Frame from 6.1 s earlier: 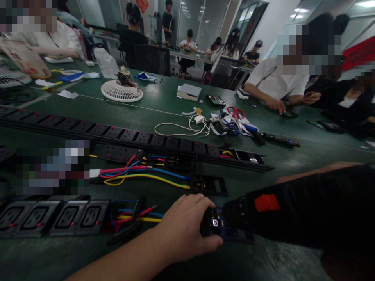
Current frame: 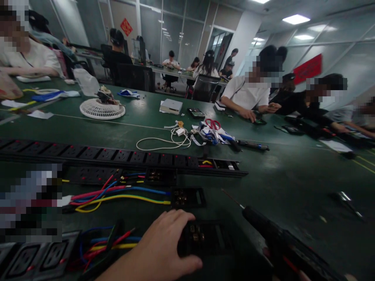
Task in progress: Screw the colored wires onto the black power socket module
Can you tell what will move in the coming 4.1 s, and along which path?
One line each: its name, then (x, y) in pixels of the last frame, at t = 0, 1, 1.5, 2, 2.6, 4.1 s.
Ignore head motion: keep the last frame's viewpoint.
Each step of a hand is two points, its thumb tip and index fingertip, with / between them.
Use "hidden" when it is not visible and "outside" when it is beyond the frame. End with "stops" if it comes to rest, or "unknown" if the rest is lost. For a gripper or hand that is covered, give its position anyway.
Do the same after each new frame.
black power socket module: (205, 237) (209, 234) (198, 243) (198, 243) (205, 245) (206, 246)
bunch of colored wires: (120, 243) (123, 242) (119, 243) (112, 241) (115, 239) (119, 239)
left hand: (194, 265)/(195, 222) (185, 255)/(186, 235) (180, 238)/(187, 241) (187, 234)/(187, 238) (185, 240)/(189, 233) (183, 230)/(188, 233)

